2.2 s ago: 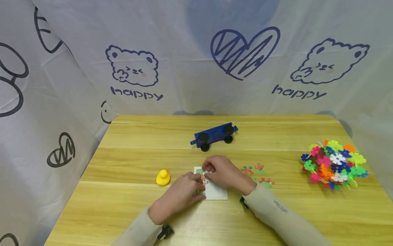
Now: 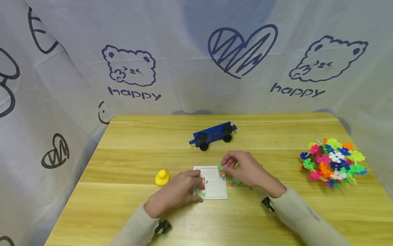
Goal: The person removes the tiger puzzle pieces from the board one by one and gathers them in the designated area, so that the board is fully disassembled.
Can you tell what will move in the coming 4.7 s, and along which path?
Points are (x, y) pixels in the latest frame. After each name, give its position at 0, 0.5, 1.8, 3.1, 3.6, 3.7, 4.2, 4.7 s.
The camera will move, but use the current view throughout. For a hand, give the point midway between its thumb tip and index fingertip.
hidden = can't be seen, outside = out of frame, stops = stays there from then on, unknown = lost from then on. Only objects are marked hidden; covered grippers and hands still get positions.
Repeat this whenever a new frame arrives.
green and orange puzzle piece: (222, 169) (236, 194) (237, 195) hidden hidden hidden (238, 196) (238, 196)
orange and white puzzle piece: (203, 181) (203, 181) (203, 181) (202, 181) (200, 182) (202, 180) (235, 176) (249, 189)
left hand: (202, 192) (202, 193) (200, 189) (199, 183) stops
right hand: (221, 166) (233, 190) (232, 195) (202, 181) (202, 179) (206, 177) (235, 175) (246, 186)

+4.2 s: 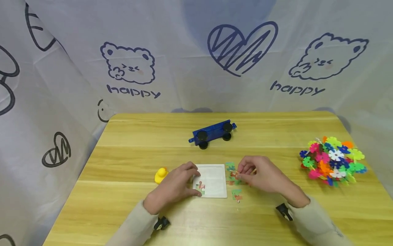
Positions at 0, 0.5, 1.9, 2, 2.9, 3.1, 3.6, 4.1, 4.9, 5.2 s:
orange and white puzzle piece: (234, 174) (248, 187) (252, 193) (252, 193) hidden hidden (253, 194) stops
green and pink corner puzzle piece: (200, 189) (200, 189) (200, 189) (200, 189) (200, 189) (200, 189) (200, 189) (200, 188) (218, 185) (236, 184)
right hand: (234, 173) (245, 184) (253, 192) (253, 192) (216, 183) (208, 184) (199, 185) (199, 185) (216, 179) (232, 178)

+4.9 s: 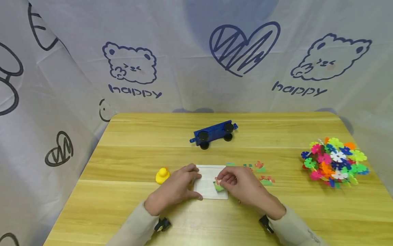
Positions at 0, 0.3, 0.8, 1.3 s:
green and pink corner puzzle piece: (219, 185) (236, 185) (256, 187) (269, 193)
right hand: (216, 179) (233, 178) (252, 182) (264, 187)

